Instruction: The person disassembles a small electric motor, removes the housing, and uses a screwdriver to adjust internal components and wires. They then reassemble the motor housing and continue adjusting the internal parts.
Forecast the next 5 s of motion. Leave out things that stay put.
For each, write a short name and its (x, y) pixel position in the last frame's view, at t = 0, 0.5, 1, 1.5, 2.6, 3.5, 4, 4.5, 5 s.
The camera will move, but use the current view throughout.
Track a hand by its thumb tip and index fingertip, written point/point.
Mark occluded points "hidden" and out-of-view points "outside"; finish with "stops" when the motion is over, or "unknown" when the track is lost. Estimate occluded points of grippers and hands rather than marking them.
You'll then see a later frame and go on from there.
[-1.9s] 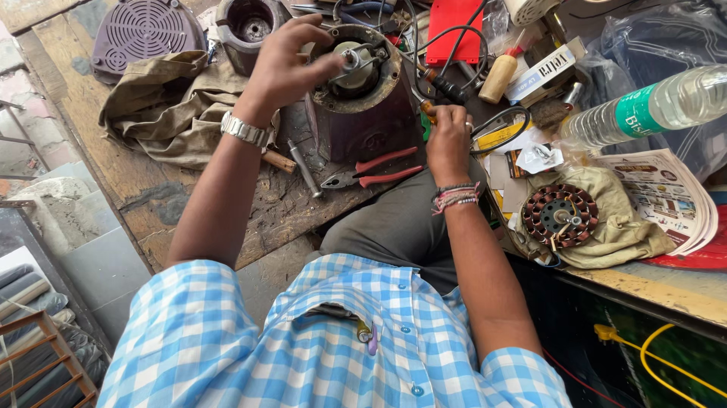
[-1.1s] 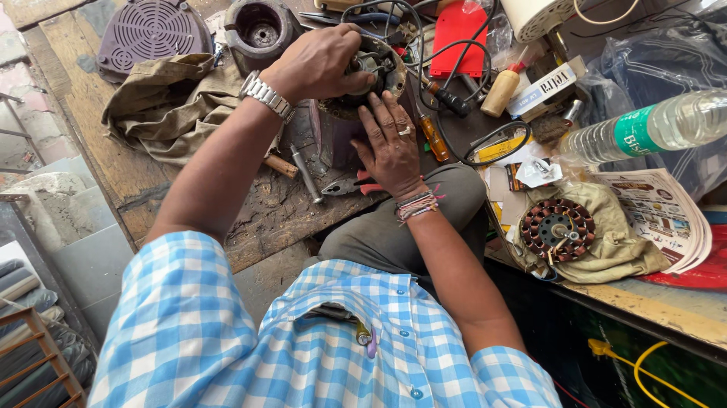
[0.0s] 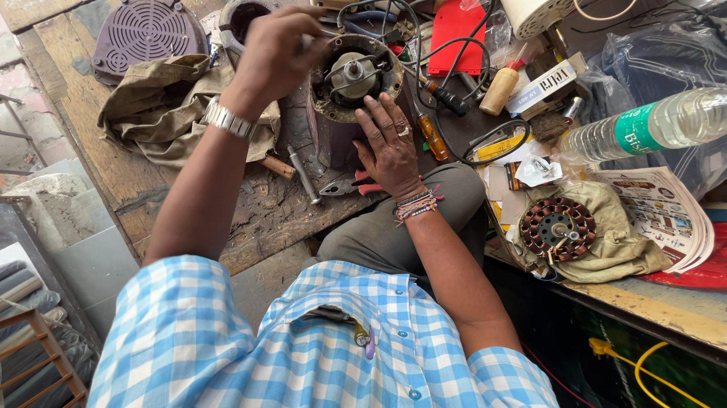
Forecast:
purple mixer housing with motor: (354, 102) (359, 98) (348, 85) (382, 108) (382, 108) (382, 108) (355, 105) stops
orange-handled screwdriver: (427, 125) (427, 125) (427, 125) (427, 125) (427, 125) (437, 127) (449, 143) (385, 139) (396, 142)
left hand: (327, 43)/(322, 36) (348, 72)/(341, 67) (382, 58)/(378, 46) (399, 58)/(392, 57) (406, 152)/(414, 138) (316, 86)/(290, 86) (346, 124)/(306, 67) stops
right hand: (355, 142)/(357, 110) (358, 140)/(357, 109) (360, 139)/(364, 108) (418, 123)/(434, 102) (417, 156)/(419, 148) (436, 149)/(447, 121) (456, 167)/(468, 145) (394, 157)/(398, 134) (407, 156)/(410, 137)

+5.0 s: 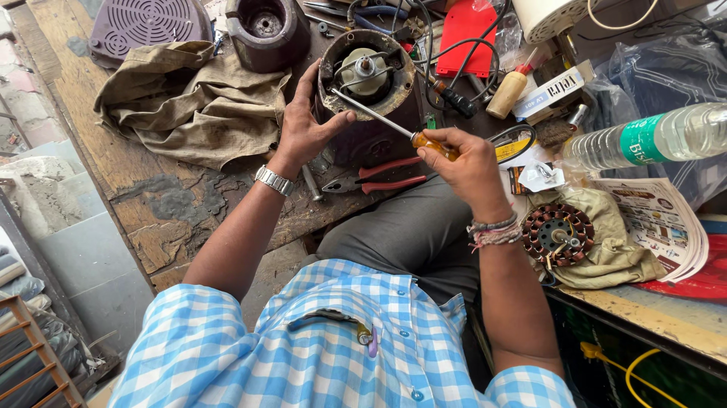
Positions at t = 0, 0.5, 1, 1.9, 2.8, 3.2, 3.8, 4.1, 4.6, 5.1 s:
purple mixer housing with motor: (369, 100) (380, 93) (380, 93) (397, 108) (383, 101) (386, 102) (380, 100) (382, 99) (388, 103) (381, 88)
orange-handled screwdriver: (411, 136) (411, 147) (479, 178) (476, 182) (453, 179) (452, 177) (449, 175) (449, 174) (449, 173) (495, 166)
left hand: (355, 118)/(320, 59) (320, 69)/(320, 63) (418, 105)/(428, 89) (394, 97)/(370, 37) (386, 91)/(348, 48) (383, 85)/(357, 46) (381, 71)/(351, 41) (381, 86)/(356, 53) (384, 139)/(367, 35) (370, 108)/outside
right hand: (421, 151)/(424, 132) (421, 165)/(427, 145) (484, 205)/(497, 186) (474, 203)/(481, 192) (451, 198)/(460, 187) (450, 199)/(460, 187) (447, 195)/(456, 184) (447, 195)/(456, 183) (449, 194)/(457, 182) (472, 189)/(469, 174)

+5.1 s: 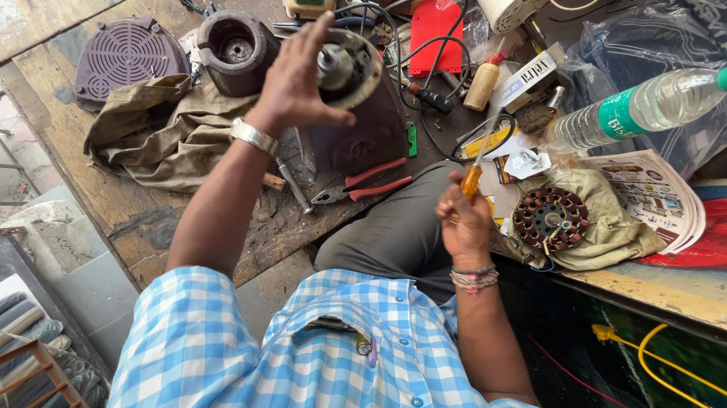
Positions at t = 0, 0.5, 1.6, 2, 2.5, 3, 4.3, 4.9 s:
purple mixer housing with motor: (354, 102) (335, 73) (357, 81) (370, 87) hidden hidden (336, 74) (339, 75)
orange-handled screwdriver: (477, 164) (413, 134) (481, 189) (344, 182) (332, 154) (331, 163) stops
left hand: (348, 123)/(325, 14) (294, 59)/(280, 31) (364, 120)/(297, 54) (367, 85)/(350, 47) unknown
right hand: (457, 189)/(454, 174) (368, 140)/(371, 135) (473, 208)/(486, 191) (359, 198)/(355, 177) (359, 160)/(359, 153) (377, 145)/(379, 140) (354, 48)/(348, 55) (358, 65)/(360, 58)

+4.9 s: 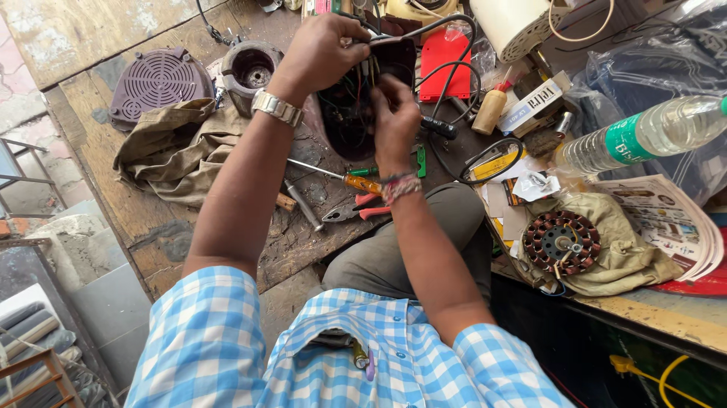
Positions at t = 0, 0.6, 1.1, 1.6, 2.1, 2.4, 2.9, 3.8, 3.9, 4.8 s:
purple mixer housing with motor: (358, 96) (359, 97) (356, 102) (354, 105) (348, 108) (370, 117) (359, 95) (374, 106) stops
black-handled soldering iron: (432, 125) (432, 125) (432, 125) (432, 125) (434, 125) (431, 128) (477, 133) (451, 156) (451, 158) (454, 148)
left hand: (366, 48)/(367, 34) (372, 50)/(369, 38) (369, 56)/(371, 39) (365, 66)/(370, 42) (369, 82)/(385, 64) (382, 77)/(382, 61) (347, 71)/(339, 31) (380, 96)/(369, 92) (380, 100)/(369, 96) (379, 104)/(365, 103)
right hand: (376, 87)/(377, 81) (363, 79)/(355, 85) (362, 86)/(362, 97) (360, 99)/(363, 105) (439, 129)/(444, 112) (435, 139)/(436, 119) (473, 157)/(489, 145) (449, 174)/(462, 158) (448, 176)/(460, 161) (452, 164)/(466, 142)

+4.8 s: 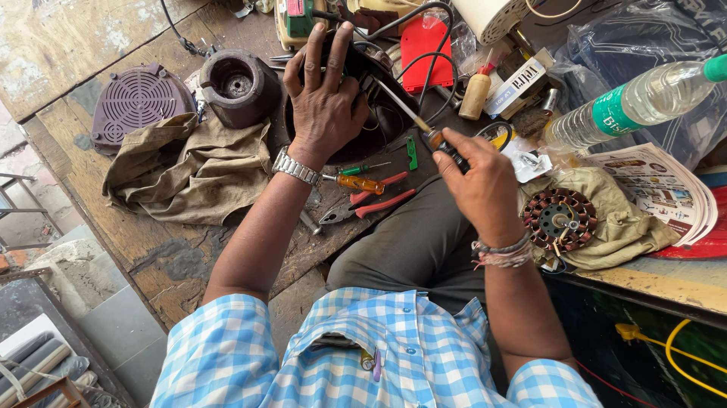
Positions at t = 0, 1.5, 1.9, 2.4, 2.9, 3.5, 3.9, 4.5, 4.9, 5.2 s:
black-handled soldering iron: (432, 135) (426, 137) (427, 135) (432, 119) (434, 118) (436, 102) (443, 94) (449, 111) (448, 122) (441, 118)
left hand: (357, 100)/(343, 101) (348, 98)/(344, 103) (350, 97)/(345, 102) (351, 96)/(346, 103) (353, 94)/(348, 102) (351, 95)/(350, 102) (355, 94)/(351, 99) (365, 105)/(359, 94) (362, 93)/(350, 98) (365, 98)/(356, 103)
right hand: (434, 152)/(446, 128) (439, 150)/(432, 144) (436, 143)/(430, 136) (445, 126)/(439, 125) (454, 124)/(444, 127) (449, 113)/(448, 113) (455, 114)/(453, 88) (454, 134)/(451, 104) (450, 135)/(456, 112) (442, 129)/(449, 109)

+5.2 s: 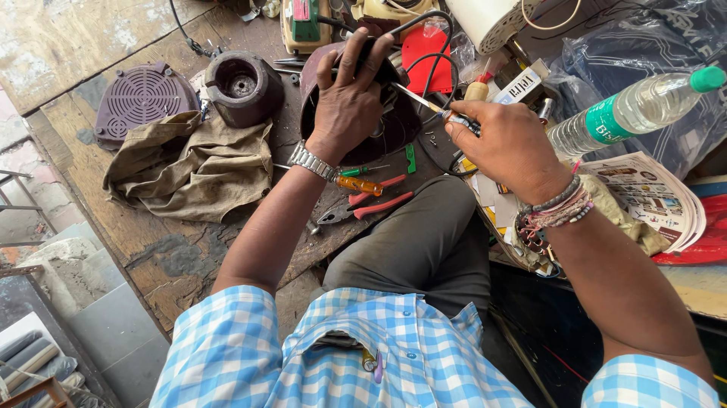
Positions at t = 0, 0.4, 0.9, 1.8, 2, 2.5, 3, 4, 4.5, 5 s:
purple mixer housing with motor: (361, 100) (365, 100) (366, 99) (365, 95) (363, 91) (365, 96) (365, 96) (357, 96) (355, 89) (347, 86)
black-handled soldering iron: (446, 113) (452, 111) (456, 112) (424, 99) (434, 101) (453, 101) (449, 99) (423, 102) (449, 103) (436, 103)
left hand: (372, 96)/(363, 100) (372, 82)/(363, 92) (383, 85)/(379, 83) (384, 88)/(381, 81) (378, 83)/(373, 81) (375, 82)/(367, 91) (378, 81)/(369, 95) (381, 88)/(376, 78) (350, 87)/(341, 72) (359, 76)/(349, 83)
right hand: (446, 126)/(454, 107) (453, 122)/(460, 106) (457, 123)/(466, 109) (448, 107)/(444, 100) (448, 117)/(441, 97) (455, 110)/(459, 96) (452, 108)/(455, 92) (439, 116)/(436, 107) (459, 132)/(455, 103) (437, 120)/(435, 97)

